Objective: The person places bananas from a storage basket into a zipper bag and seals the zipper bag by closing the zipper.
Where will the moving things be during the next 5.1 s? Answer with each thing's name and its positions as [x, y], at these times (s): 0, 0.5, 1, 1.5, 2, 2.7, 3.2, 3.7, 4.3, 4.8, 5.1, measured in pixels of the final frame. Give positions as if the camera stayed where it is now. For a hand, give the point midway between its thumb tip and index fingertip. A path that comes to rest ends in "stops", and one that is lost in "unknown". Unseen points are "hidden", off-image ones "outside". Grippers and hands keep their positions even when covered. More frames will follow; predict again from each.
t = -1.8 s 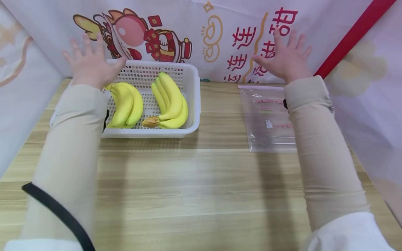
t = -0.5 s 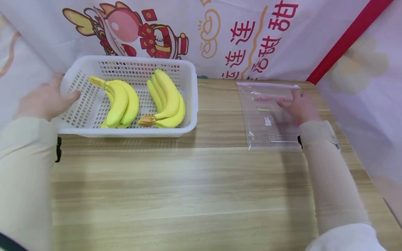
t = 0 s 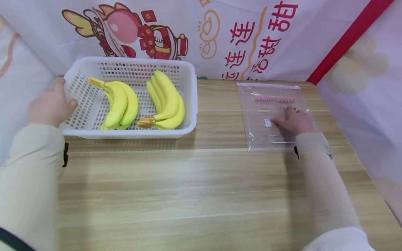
clear zipper bag with pink zipper: [276, 116] [277, 117] [276, 118] stops
right hand: [275, 113] [274, 114] [273, 115] [274, 120] [271, 118] [270, 117] [269, 118] [265, 117] [265, 114] stops

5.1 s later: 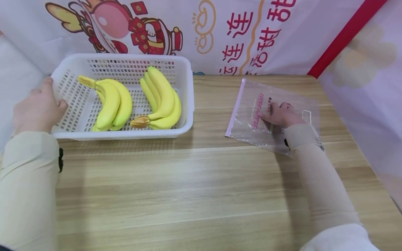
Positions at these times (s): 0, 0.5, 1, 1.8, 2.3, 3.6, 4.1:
right hand: [261, 111] [261, 110] [261, 109] [260, 109] [257, 109] [249, 108] [230, 110]

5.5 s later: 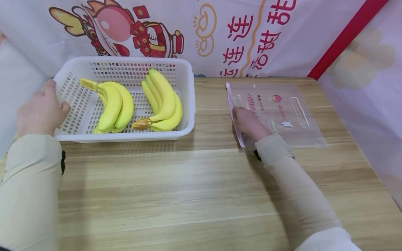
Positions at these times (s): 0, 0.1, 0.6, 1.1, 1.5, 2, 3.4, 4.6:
clear zipper bag with pink zipper: [274, 115] [274, 115] [272, 112] [273, 110] [273, 108] [271, 104] [275, 101] [276, 98]
right hand: [230, 114] [231, 115] [231, 114] [233, 108] [236, 105] [237, 104] [255, 81] [258, 87]

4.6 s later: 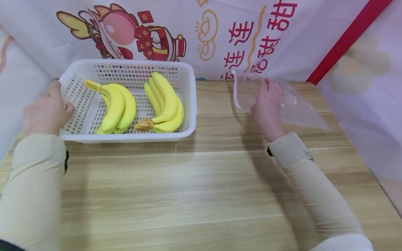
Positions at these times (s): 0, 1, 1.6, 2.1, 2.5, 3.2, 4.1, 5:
yellow banana bunch: [165, 103] [165, 103] [165, 103] [165, 103] [165, 103] [165, 103] [160, 99] [156, 96]
left hand: [59, 92] [60, 91] [100, 77] [152, 87] [169, 92] [171, 97] [169, 100] [166, 105]
right hand: [258, 90] [258, 88] [257, 90] [255, 92] [252, 93] [251, 94] stops

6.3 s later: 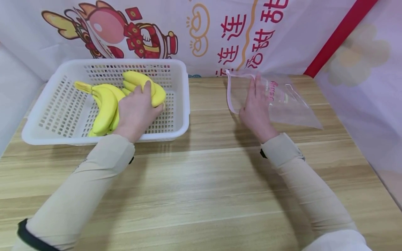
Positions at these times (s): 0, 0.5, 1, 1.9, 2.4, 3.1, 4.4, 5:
clear zipper bag with pink zipper: [271, 100] [272, 99] [273, 99] [270, 94] stops
yellow banana bunch: [145, 92] [144, 90] [146, 86] [165, 67] [183, 63] [208, 71] [220, 83] [221, 84]
left hand: [152, 92] [146, 84] [140, 76] [150, 57] [167, 55] [189, 64] [200, 75] [201, 76]
right hand: [247, 94] [249, 93] [251, 91] [251, 83] [252, 83] [251, 81] [248, 79] [248, 79]

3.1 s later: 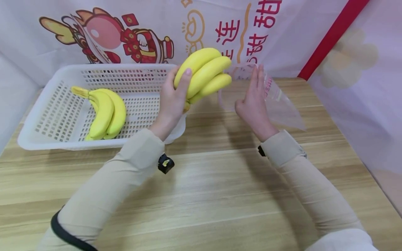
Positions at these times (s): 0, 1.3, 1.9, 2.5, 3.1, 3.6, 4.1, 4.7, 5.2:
clear zipper bag with pink zipper: [261, 94] [262, 94] [262, 94] [262, 94] [261, 93] [254, 96] [253, 94] stops
yellow banana bunch: [203, 75] [215, 86] [216, 87] [217, 87] [219, 85] [218, 86] [223, 81] [225, 81] [226, 80]
left hand: [184, 67] [196, 78] [197, 79] [201, 88] [203, 84] [199, 89] [202, 89] [206, 90] [205, 91]
right hand: [246, 83] [242, 82] [243, 82] [242, 82] [237, 83] [227, 89] [232, 82] unknown

